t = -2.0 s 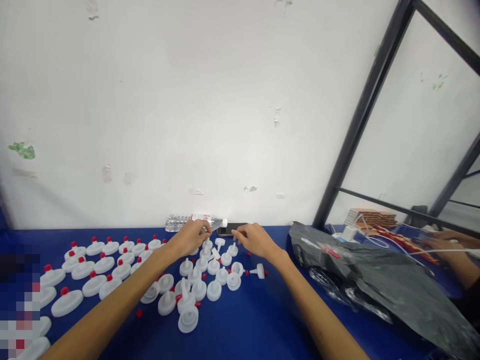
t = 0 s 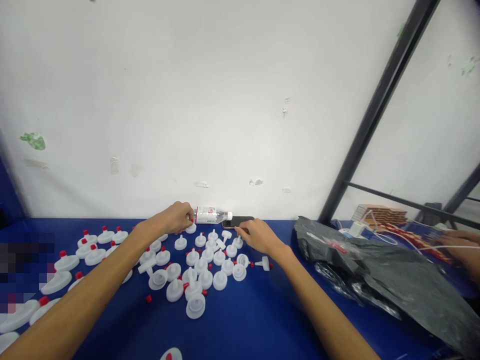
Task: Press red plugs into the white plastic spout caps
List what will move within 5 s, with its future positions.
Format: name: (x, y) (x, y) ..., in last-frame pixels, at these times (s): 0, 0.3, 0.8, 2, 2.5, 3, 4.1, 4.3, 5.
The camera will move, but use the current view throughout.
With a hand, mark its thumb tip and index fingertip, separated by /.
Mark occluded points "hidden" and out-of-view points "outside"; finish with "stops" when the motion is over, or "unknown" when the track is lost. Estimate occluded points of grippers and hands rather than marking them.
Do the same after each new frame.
left hand: (196, 227)/(192, 227) (197, 228)/(192, 227) (198, 231)/(193, 230) (170, 227)/(165, 223) (174, 237)/(169, 235) unknown

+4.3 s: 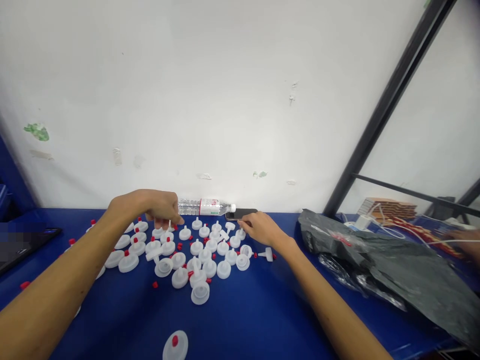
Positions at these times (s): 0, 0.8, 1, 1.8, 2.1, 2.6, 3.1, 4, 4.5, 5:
white plastic spout cap: hidden hidden hidden hidden hidden hidden hidden (133, 240) (226, 216) (227, 219)
left hand: (176, 229)/(166, 228) (168, 241)/(167, 238) (175, 241)/(169, 236) (169, 242)/(161, 241) (168, 240)/(167, 235) (166, 217)/(164, 206) (146, 242)/(141, 239) (157, 213)/(135, 225) (235, 202)/(231, 203) (233, 200)/(229, 200)
right hand: (241, 222)/(244, 231) (241, 222)/(245, 231) (240, 222)/(245, 231) (241, 219)/(248, 231) (240, 219)/(247, 231) (240, 220)/(245, 231) (239, 221)/(244, 232) (241, 211)/(243, 224) (226, 202)/(226, 197) (225, 205)/(224, 205)

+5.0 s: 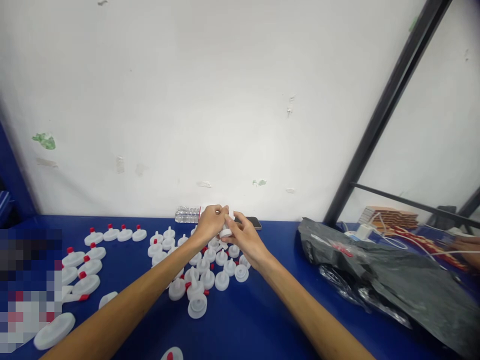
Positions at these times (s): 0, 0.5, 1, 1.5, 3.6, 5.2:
white plastic spout cap: (227, 228) (248, 221) (245, 233) hidden hidden hidden
white plastic spout cap: hidden hidden hidden hidden (94, 325) (188, 273)
left hand: (233, 209)/(229, 209) (229, 221)/(223, 222) (224, 226)/(217, 234) (170, 248)/(169, 248) (79, 318)/(115, 295) (190, 249)/(177, 281)
right hand: (225, 214)/(224, 214) (241, 217)/(244, 213) (240, 233)/(245, 234) (246, 222)/(250, 232) (214, 297)/(220, 327) (187, 308)/(205, 253)

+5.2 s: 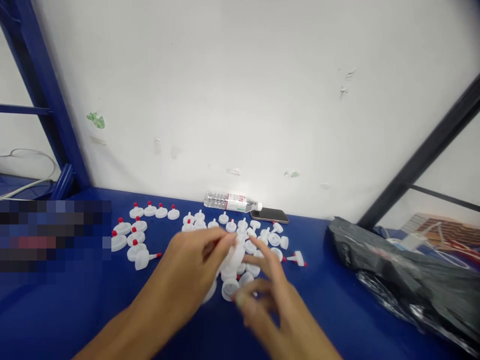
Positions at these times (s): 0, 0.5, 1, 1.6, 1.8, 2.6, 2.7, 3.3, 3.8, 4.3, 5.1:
white plastic spout cap: (233, 257) (257, 217) (263, 217) (264, 224) (263, 234) hidden hidden hidden hidden hidden hidden
left hand: (235, 234)/(221, 263) (261, 201)/(257, 205) (255, 205)/(250, 207) (261, 209)/(253, 219) (249, 198)/(246, 209) (158, 263)/(167, 267) (162, 262)/(171, 267) (188, 228)/(190, 221) (191, 219)/(191, 220) (161, 200)/(160, 198) (166, 203)/(144, 216)
right hand: (233, 290)/(242, 239) (254, 207)/(250, 207) (254, 218)/(252, 216) (259, 228)/(259, 228) (257, 233)/(256, 228) (262, 221)/(258, 225) (262, 221)/(258, 225) (260, 224)/(256, 227) (259, 227)/(254, 228) stops

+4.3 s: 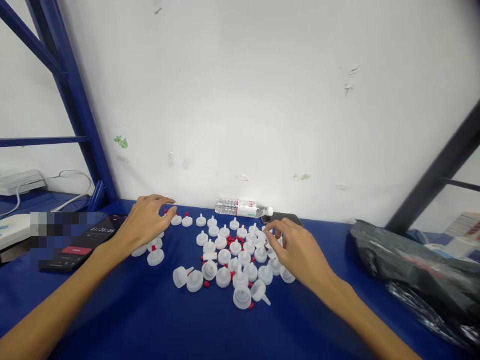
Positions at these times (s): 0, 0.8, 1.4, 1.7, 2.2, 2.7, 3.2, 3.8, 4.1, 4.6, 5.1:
white plastic spout cap: hidden (156, 239) (165, 237) (170, 241) (178, 252) (185, 255) stops
white plastic spout cap: hidden (166, 230) (173, 225) (175, 225) (184, 231) (190, 240) (195, 248) stops
left hand: (177, 209)/(176, 207) (181, 211)/(162, 224) (186, 203)/(176, 216) (189, 200)/(176, 217) (195, 203)/(178, 219) (204, 211)/(184, 221) (206, 211)/(187, 225) (203, 204)/(193, 221) (203, 208)/(192, 230) (193, 204)/(185, 224) (197, 204)/(193, 225)

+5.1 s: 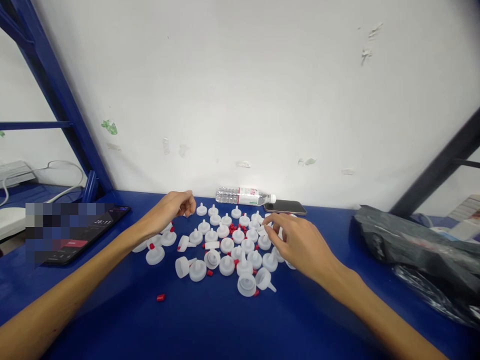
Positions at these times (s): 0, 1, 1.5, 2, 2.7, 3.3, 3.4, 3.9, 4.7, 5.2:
small red plug: (161, 298) (117, 290) stops
left hand: (194, 192)/(191, 214) (179, 227)/(165, 231) (182, 226)/(165, 220) (190, 227)/(185, 230) (191, 221)/(186, 231) unknown
right hand: (269, 227)/(264, 227) (267, 227)/(263, 227) (268, 229)/(262, 229) (268, 230)/(263, 229) (268, 230)/(263, 230) (268, 231)/(263, 232) (268, 231)/(263, 232) (268, 231)/(262, 231) (268, 234)/(261, 235) (268, 234)/(262, 237)

